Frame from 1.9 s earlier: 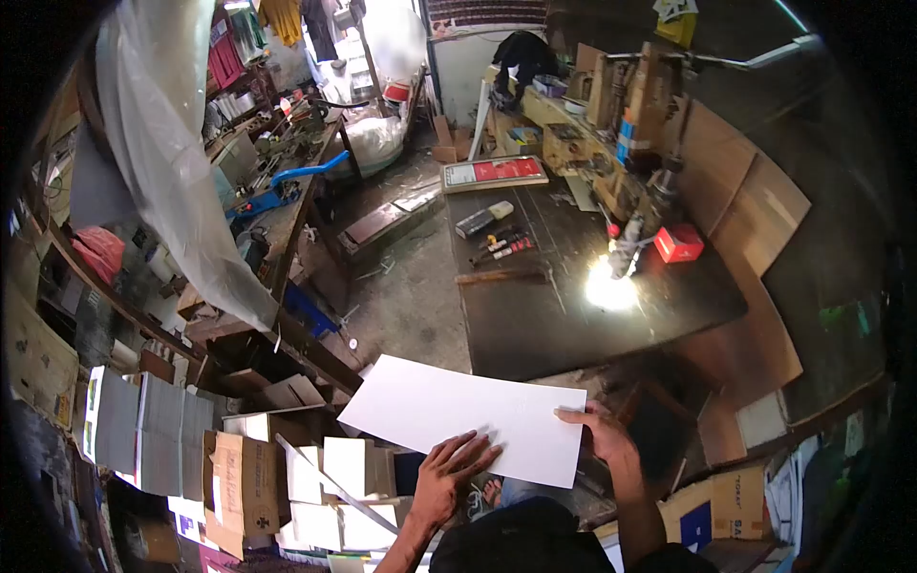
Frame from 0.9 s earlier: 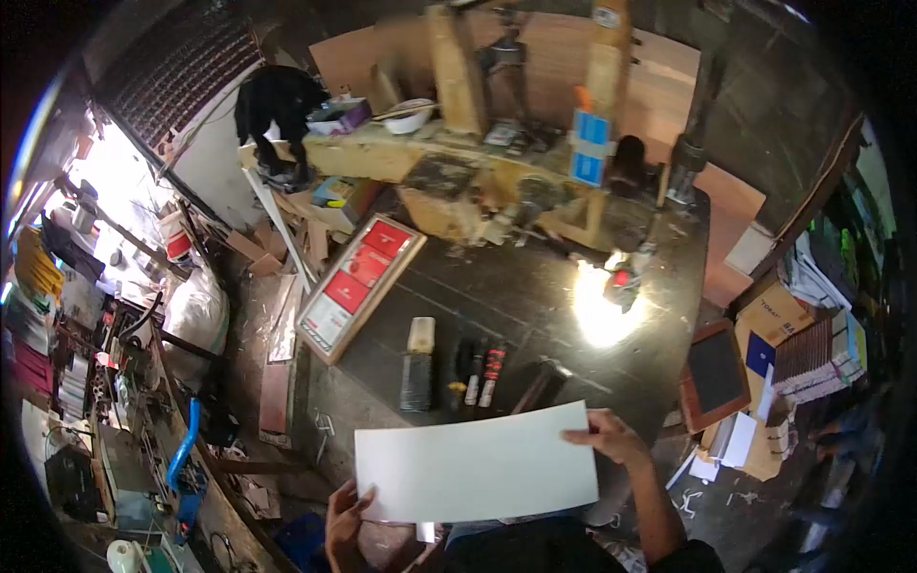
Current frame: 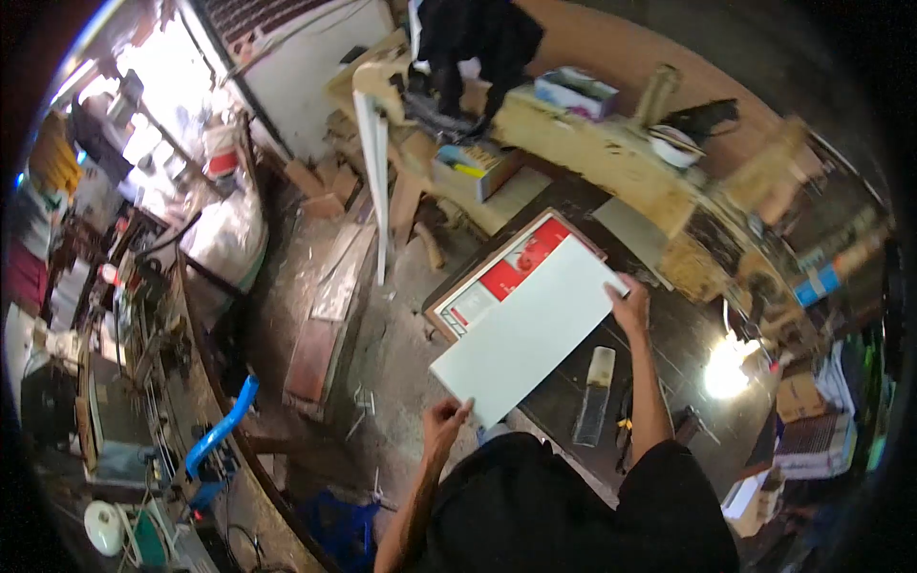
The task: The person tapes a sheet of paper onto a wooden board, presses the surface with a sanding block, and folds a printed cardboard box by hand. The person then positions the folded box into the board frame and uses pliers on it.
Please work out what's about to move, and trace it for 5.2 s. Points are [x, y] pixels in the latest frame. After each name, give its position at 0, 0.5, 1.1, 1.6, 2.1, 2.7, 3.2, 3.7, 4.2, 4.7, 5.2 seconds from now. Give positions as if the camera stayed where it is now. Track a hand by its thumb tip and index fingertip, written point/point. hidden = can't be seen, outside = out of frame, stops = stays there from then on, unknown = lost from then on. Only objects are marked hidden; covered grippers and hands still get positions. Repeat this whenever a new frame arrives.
white paper sheet: [527, 329] [515, 284] [510, 282] [515, 286] [513, 289] [515, 289] [526, 287] stops
white tape roll: [676, 143] [676, 143] [676, 143] [676, 143] [676, 143] [676, 143] [676, 143] [670, 141] [687, 118] [719, 228] [719, 229]
thin dark stick-like tool: [678, 139] [678, 139] [678, 139] [678, 139] [678, 139] [678, 139] [678, 139] [670, 146] [688, 131] [707, 243] hidden
left hand: [471, 404]/[463, 415] [461, 343]/[455, 351] [444, 332]/[441, 340] [435, 322]/[428, 324] [436, 323]/[430, 326] [435, 324]/[429, 325] [435, 316]/[410, 315] [406, 315]/[388, 322] [454, 279]/[435, 278] [618, 260]/[619, 228] [702, 250]/[717, 233]
right hand: [606, 286]/[614, 277] [583, 246]/[592, 239] [580, 258]/[591, 257] [592, 277]/[598, 280] [597, 280]/[599, 281] [595, 284]/[597, 285] [675, 151]/[679, 120] [674, 165]/[677, 147] [685, 149]/[696, 133] [717, 259]/[725, 251] [786, 259]/[792, 245]

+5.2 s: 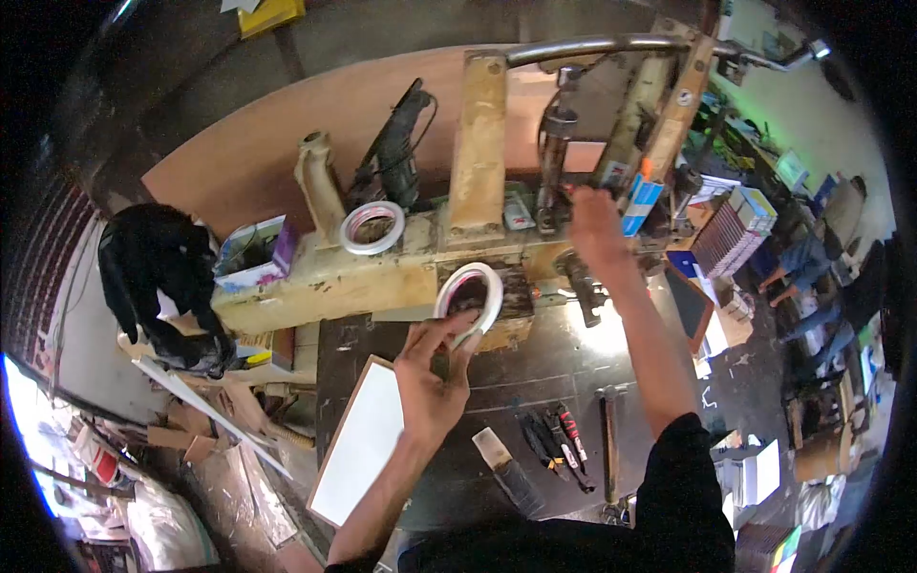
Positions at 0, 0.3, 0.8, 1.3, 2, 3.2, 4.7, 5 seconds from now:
white tape roll: [468, 304] [429, 385] [410, 416] [422, 462] [424, 474] [456, 472] [445, 477] [445, 477]
left hand: [468, 345]/[469, 314] [396, 391]/[418, 370] [388, 424]/[385, 413] [443, 484]/[437, 467] [449, 484]/[442, 470] [469, 489]/[462, 442] [420, 398]/[385, 370] [416, 397]/[381, 370]
right hand: [577, 214]/[574, 195] [455, 406]/[449, 364] [435, 427]/[430, 407] [471, 472]/[452, 454] [461, 448]/[458, 444] [492, 467]/[483, 457] [452, 386]/[454, 388] [427, 410]/[433, 413]

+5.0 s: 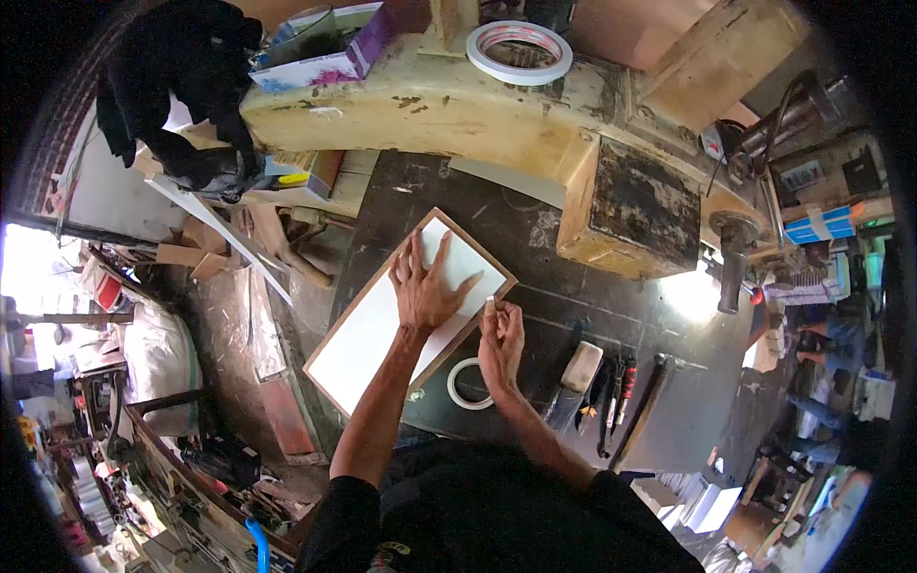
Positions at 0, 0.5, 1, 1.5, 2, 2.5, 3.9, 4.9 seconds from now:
left hand: [477, 280]/[446, 233] [486, 308]/[445, 234] unknown
right hand: [489, 305]/[492, 307] [518, 283]/[521, 282] [500, 277]/[525, 267] [498, 277]/[533, 271] [498, 268]/[528, 272] [518, 272]/[532, 272] [481, 424]/[489, 389] [513, 425]/[501, 402]

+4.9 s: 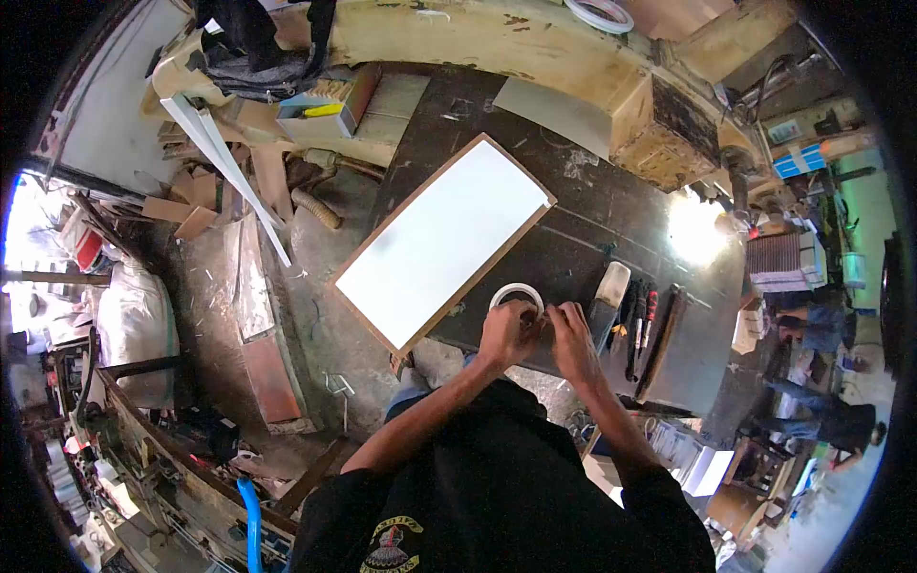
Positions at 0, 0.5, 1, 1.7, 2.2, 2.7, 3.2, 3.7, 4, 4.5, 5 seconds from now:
white paper sheet: [444, 242] [444, 242] [444, 242] [444, 242] [444, 242] [444, 242] [444, 242] [446, 245] [440, 250] [433, 265] [438, 251]
rectangular wooden board: [444, 242] [444, 242] [444, 242] [444, 242] [444, 242] [444, 242] [444, 242] [446, 247] [439, 251] [433, 265] [439, 252]
white tape roll: [516, 307] [510, 299] [510, 299] [510, 299] [510, 299] [510, 299] [510, 299] [510, 299] [510, 299] [550, 297] [578, 299]
left hand: [540, 326]/[536, 313] [486, 316]/[477, 285] [402, 348]/[354, 280] [395, 332]/[353, 278] [394, 332]/[354, 279] [394, 332]/[355, 279] [393, 333]/[357, 281] [392, 327]/[355, 278] [402, 348]/[358, 304] [422, 357]/[397, 348] [521, 333]/[513, 325]
right hand: [561, 333]/[550, 307] [541, 314]/[544, 302] [433, 345]/[437, 342] [415, 348]/[428, 347] [424, 351]/[440, 340] [412, 347]/[444, 337] [420, 350]/[451, 353] [412, 344]/[443, 335] [435, 334]/[463, 321] [550, 329]/[555, 316] [602, 321]/[605, 308]

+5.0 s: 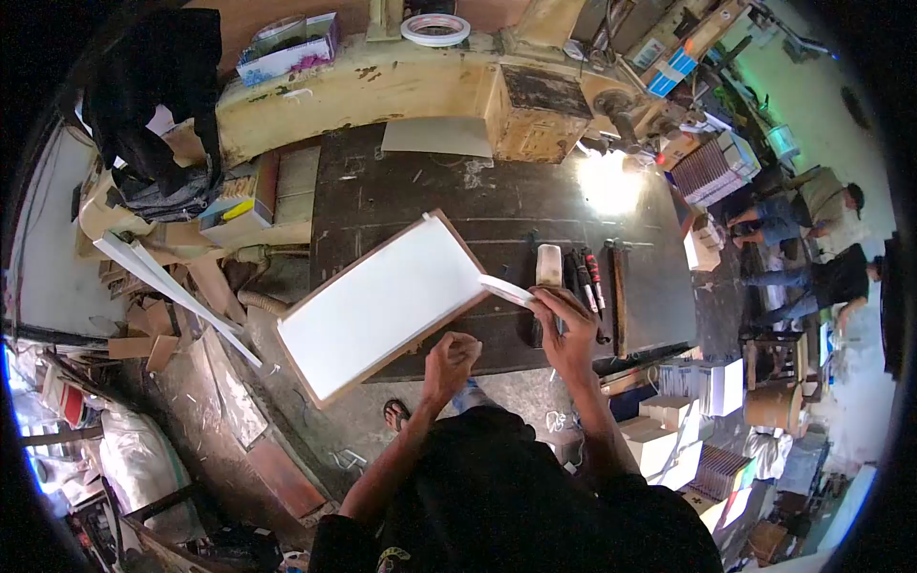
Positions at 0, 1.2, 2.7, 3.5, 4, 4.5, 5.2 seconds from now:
white tape roll: [510, 292] [397, 352] [368, 284] [376, 281] stops
left hand: [477, 343]/[468, 340] [372, 370]/[358, 332] [400, 292]/[387, 267] [452, 249]/[447, 215] [455, 251]/[447, 218] [452, 250]/[448, 220] [443, 242]/[446, 223]
right hand: [538, 302]/[536, 289] [427, 367]/[414, 342] [483, 236]/[478, 225] [458, 231]/[477, 219] [459, 236]/[483, 222] [459, 241]/[489, 235] [464, 245]/[485, 228]

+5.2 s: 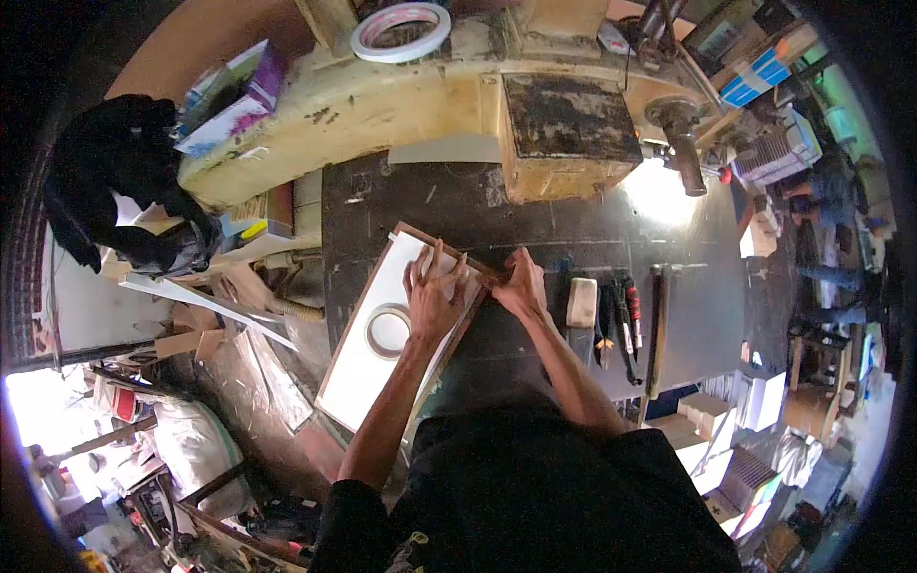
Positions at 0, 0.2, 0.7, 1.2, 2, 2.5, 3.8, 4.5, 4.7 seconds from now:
white paper sheet: [403, 334] [403, 334] [403, 334] [403, 334] [398, 335] [417, 298] [411, 305] stops
rectangular wooden board: [404, 334] [404, 334] [404, 334] [404, 334] [399, 334] [417, 299] [412, 306] stops
white tape roll: [390, 329] [391, 332] [419, 372] [409, 378] [405, 291] stops
left hand: [460, 281]/[462, 258] [413, 327]/[406, 310] [429, 396]/[421, 383] [427, 404]/[422, 391] [378, 390]/[337, 384] [417, 405]/[396, 416] [425, 395]/[397, 380] [434, 396]/[403, 372] [432, 391]/[404, 373]
right hand: [486, 277]/[511, 255] [512, 280]/[523, 282] [434, 380]/[430, 328] [452, 383]/[433, 371] [492, 341]/[485, 327] [470, 350]/[473, 341] [448, 392]/[469, 376] [430, 297]/[431, 264] [415, 313]/[425, 277]

